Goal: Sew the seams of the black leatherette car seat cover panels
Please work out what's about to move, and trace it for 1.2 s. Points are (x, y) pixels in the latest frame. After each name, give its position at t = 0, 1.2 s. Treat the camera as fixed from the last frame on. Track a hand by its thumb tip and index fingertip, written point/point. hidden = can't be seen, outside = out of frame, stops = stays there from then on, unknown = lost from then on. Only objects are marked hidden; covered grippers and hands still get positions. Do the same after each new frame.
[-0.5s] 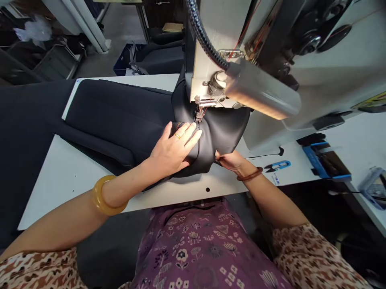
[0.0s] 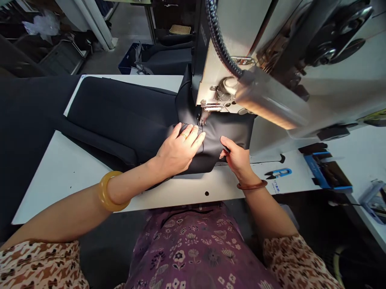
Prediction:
left hand: (193, 152)/(203, 134) (184, 155)/(203, 142)
right hand: (219, 137)/(223, 144) (204, 147)/(204, 148)

